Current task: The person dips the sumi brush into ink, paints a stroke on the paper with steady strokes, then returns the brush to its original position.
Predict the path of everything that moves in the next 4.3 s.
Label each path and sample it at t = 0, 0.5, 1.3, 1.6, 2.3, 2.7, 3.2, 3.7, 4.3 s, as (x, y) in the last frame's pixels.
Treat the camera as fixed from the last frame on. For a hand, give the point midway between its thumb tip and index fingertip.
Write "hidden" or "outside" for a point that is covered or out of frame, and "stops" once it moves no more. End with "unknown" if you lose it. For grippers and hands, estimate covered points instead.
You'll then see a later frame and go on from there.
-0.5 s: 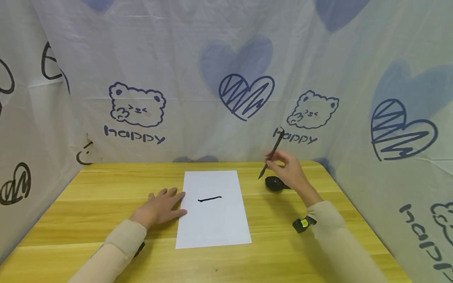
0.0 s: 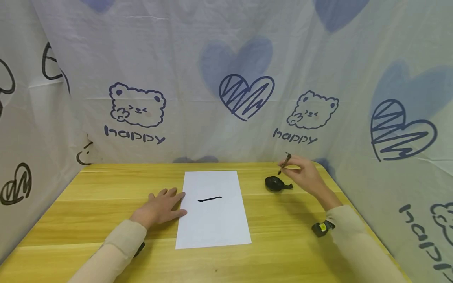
black sumi brush: (285, 164) (290, 175) (292, 190) (292, 195) (290, 201) (289, 202) (288, 204) stops
right hand: (275, 167) (281, 174) (286, 187) (286, 190) (282, 195) (281, 196) (280, 198) stops

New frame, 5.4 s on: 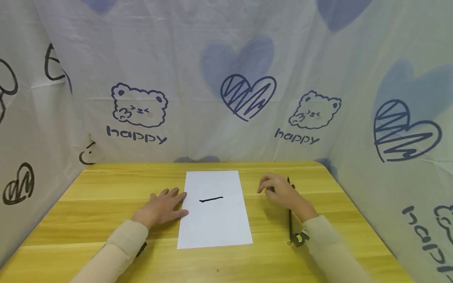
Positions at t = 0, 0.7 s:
right hand: (259, 189) (245, 187)

